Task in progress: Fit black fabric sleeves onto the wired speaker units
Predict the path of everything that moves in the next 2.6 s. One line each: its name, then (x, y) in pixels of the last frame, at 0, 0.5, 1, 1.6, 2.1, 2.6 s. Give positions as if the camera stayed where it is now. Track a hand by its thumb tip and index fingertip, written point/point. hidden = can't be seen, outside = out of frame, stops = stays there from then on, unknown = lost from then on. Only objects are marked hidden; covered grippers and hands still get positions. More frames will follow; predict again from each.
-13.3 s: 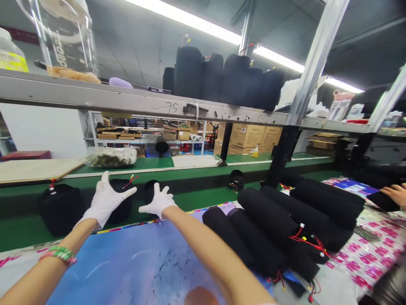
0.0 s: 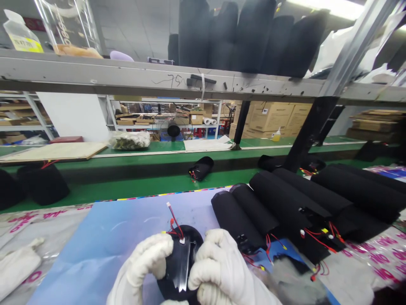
black fabric-sleeved speaker unit: (180, 265) (181, 272) (182, 265) (142, 173) (136, 173) (136, 173)
black fabric-sleeved speaker unit: (235, 221) (235, 221) (235, 221) (223, 213) (184, 247) (166, 286)
right hand: (184, 278)/(190, 283) (212, 283)/(205, 248) (191, 277)/(198, 236) (221, 225)/(229, 202) (198, 270)/(204, 220) (209, 248)/(184, 226)

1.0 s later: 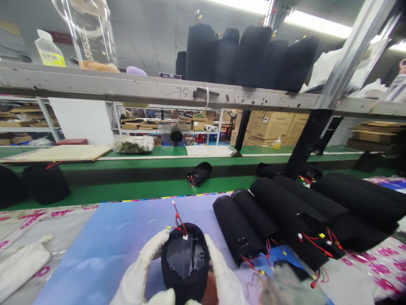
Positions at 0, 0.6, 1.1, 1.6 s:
black fabric-sleeved speaker unit: (185, 263) (148, 176) (143, 175) (143, 175)
black fabric-sleeved speaker unit: (235, 227) (225, 216) (189, 244) (173, 277)
left hand: (164, 259)/(164, 238) (155, 164)/(133, 155) (165, 233)/(167, 222) (175, 268)/(166, 241)
right hand: (193, 277)/(200, 238) (222, 229)/(230, 206) (200, 268)/(206, 222) (211, 246)/(187, 227)

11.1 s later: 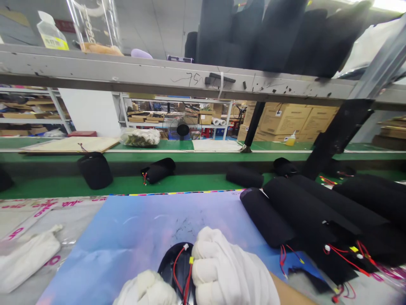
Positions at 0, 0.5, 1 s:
black fabric-sleeved speaker unit: (178, 273) (183, 284) (183, 279)
right hand: (193, 286)/outside (246, 267)/(238, 246) (188, 290)/(193, 238)

